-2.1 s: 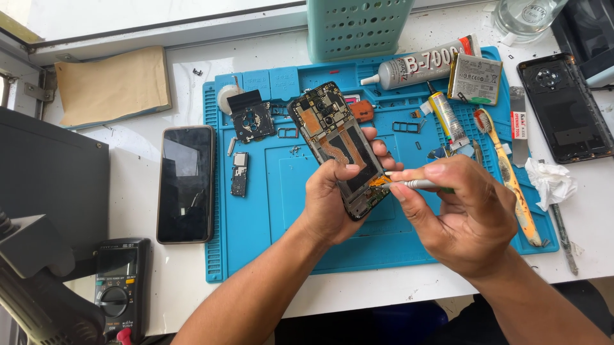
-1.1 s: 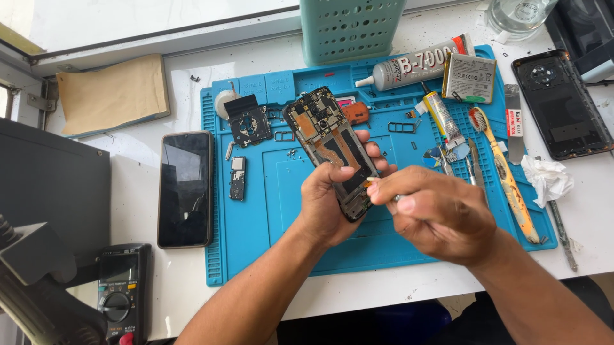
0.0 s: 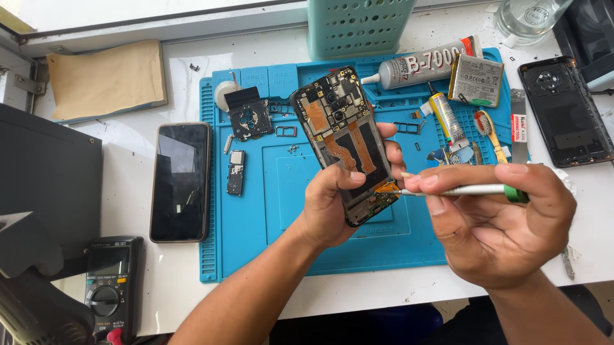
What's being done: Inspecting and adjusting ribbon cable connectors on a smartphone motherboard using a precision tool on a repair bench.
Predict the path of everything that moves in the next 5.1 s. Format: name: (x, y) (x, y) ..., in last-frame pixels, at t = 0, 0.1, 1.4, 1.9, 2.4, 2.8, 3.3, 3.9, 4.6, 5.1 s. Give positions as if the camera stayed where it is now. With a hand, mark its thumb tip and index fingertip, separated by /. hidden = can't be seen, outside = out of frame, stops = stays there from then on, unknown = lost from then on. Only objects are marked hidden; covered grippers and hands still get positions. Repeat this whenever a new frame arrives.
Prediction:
opened smartphone with exposed motherboard: (346, 146) (346, 146) (343, 146) (347, 147) (349, 147) (344, 148) (338, 149) stops
silver precision screwdriver with green cap: (455, 191) (452, 191) (445, 194) (443, 200) (434, 210) (421, 198) (409, 198) (410, 196) (411, 192) (415, 188)
left hand: (361, 178)/(393, 130) (361, 178)/(392, 131) (361, 176)/(392, 130) (362, 176)/(391, 130) (364, 179)/(393, 134) (361, 176)/(383, 132) (356, 170)/(373, 132) (354, 172)/(371, 135) (353, 168)/(369, 132) (353, 168)/(368, 131)
right hand: (442, 195)/(505, 169) (438, 197)/(499, 169) (429, 201)/(482, 173) (425, 211)/(471, 189) (421, 222)/(448, 212) (402, 210)/(438, 198) (388, 205)/(421, 199) (390, 205)/(421, 196) (391, 198)/(421, 186) (404, 200)/(429, 179)

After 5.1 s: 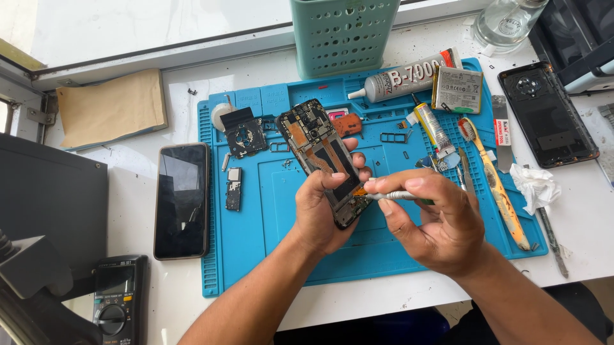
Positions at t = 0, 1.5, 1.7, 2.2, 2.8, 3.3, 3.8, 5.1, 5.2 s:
silver precision screwdriver with green cap: (397, 196) (405, 196) (404, 196) (399, 204) (399, 201) (428, 185) (428, 176) (413, 189) (411, 191)
left hand: (341, 179)/(355, 144) (342, 179)/(363, 143) (345, 181)/(362, 143) (342, 182)/(360, 146) (339, 178)/(356, 143) (337, 178)/(363, 140) (336, 177)/(366, 138) (329, 172)/(355, 137) (328, 171)/(355, 138)
right hand: (390, 208)/(407, 187) (394, 211)/(423, 185) (390, 204)/(420, 185) (386, 213)/(410, 206) (384, 210)/(411, 199) (416, 194)/(470, 158) (416, 187)/(466, 140) (400, 195)/(450, 169) (398, 198)/(447, 173)

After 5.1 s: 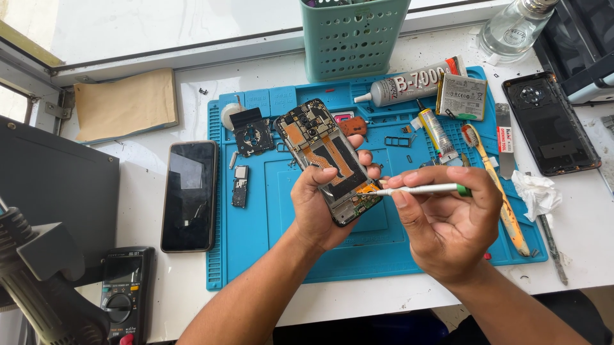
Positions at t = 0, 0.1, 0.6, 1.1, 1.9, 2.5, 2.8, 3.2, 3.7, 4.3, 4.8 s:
silver precision screwdriver with green cap: (414, 190) (412, 191) (412, 194) (410, 201) (401, 210) (401, 208) (403, 206) (404, 205) (409, 193) (412, 188) (414, 190)
right hand: (402, 195)/(450, 171) (400, 198)/(448, 175) (396, 199)/(442, 183) (397, 206)/(437, 194) (390, 215)/(423, 208) (391, 214)/(417, 203) (391, 213)/(424, 196) (394, 209)/(424, 191) (396, 197)/(434, 170) (400, 200)/(437, 167) (402, 198)/(443, 168)

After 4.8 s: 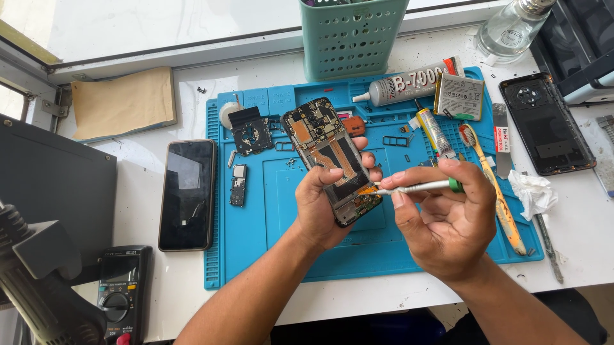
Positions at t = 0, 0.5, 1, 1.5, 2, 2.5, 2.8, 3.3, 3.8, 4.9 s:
silver precision screwdriver with green cap: (413, 189) (408, 196) (408, 198) (404, 199) (398, 200) (398, 199) (394, 202) (391, 209) (429, 201) (434, 211)
left hand: (339, 173)/(365, 141) (339, 172)/(365, 142) (339, 173)/(364, 142) (338, 173)/(363, 142) (337, 172)/(360, 141) (339, 173)/(361, 144) (340, 174)/(360, 145) (337, 179)/(360, 142) (344, 179)/(371, 143) (355, 197)/(383, 145)
right hand: (400, 197)/(441, 167) (397, 204)/(432, 176) (396, 205)/(431, 183) (392, 207)/(426, 185) (384, 209)/(413, 193) (378, 203)/(413, 191) (374, 205)/(405, 201) (369, 212)/(392, 214) (410, 207)/(463, 193) (413, 210)/(463, 203)

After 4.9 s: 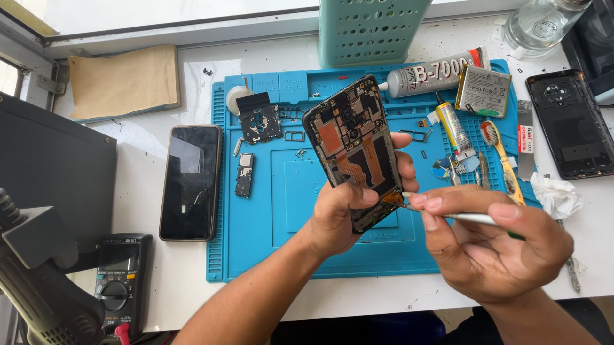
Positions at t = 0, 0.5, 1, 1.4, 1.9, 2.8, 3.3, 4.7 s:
opened smartphone with exposed motherboard: (353, 153) (361, 158) (360, 158) (361, 158) (365, 159) (356, 158) stops
silver precision screwdriver with green cap: (462, 217) (459, 223) (461, 219) (465, 216) (464, 214) (459, 211) (454, 206) (445, 204)
left hand: (374, 196)/(405, 140) (381, 204)/(411, 144) (379, 201)/(410, 145) (381, 203)/(412, 145) (382, 203)/(415, 147) (366, 179)/(400, 141) (362, 172)/(394, 138) (359, 167)/(389, 138)
right hand: (436, 213)/(501, 211) (433, 221)/(489, 216) (436, 220)/(496, 214) (441, 215)/(499, 202) (441, 214)/(498, 198) (437, 212)/(500, 198) (431, 209)/(497, 190) (422, 205)/(479, 187)

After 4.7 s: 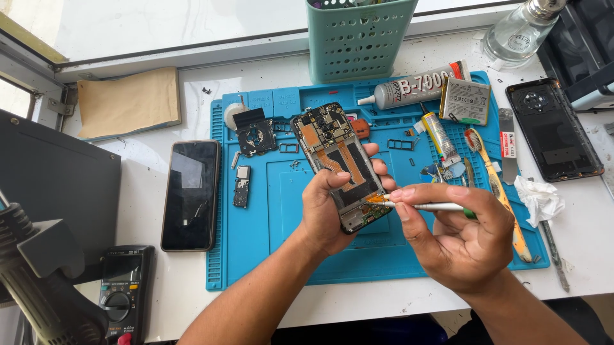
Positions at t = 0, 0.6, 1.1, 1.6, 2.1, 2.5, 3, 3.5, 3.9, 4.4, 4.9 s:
opened smartphone with exposed motherboard: (342, 168) (341, 167) (337, 167) (336, 166) (332, 165) (331, 165) (333, 164) (331, 164) stops
silver precision screwdriver with green cap: (425, 206) (425, 207) (415, 210) (408, 214) (401, 210) (400, 206) (404, 204) (404, 201) (398, 204) stops
left hand: (348, 175)/(375, 148) (347, 176)/(376, 148) (347, 176)/(373, 148) (348, 176)/(372, 147) (342, 174)/(364, 148) (342, 173)/(363, 147) (342, 173)/(364, 146) (342, 172)/(363, 145) (340, 173)/(359, 146) (334, 169)/(354, 145) (337, 174)/(360, 139)
right hand: (406, 209)/(452, 190) (406, 208)/(454, 191) (399, 214)/(442, 201) (392, 219)/(424, 211) (389, 216)/(415, 213) (387, 211)/(414, 208) (391, 215)/(420, 201) (394, 209)/(424, 193) (385, 213)/(412, 205) (383, 212)/(409, 210) (379, 213)/(406, 207)

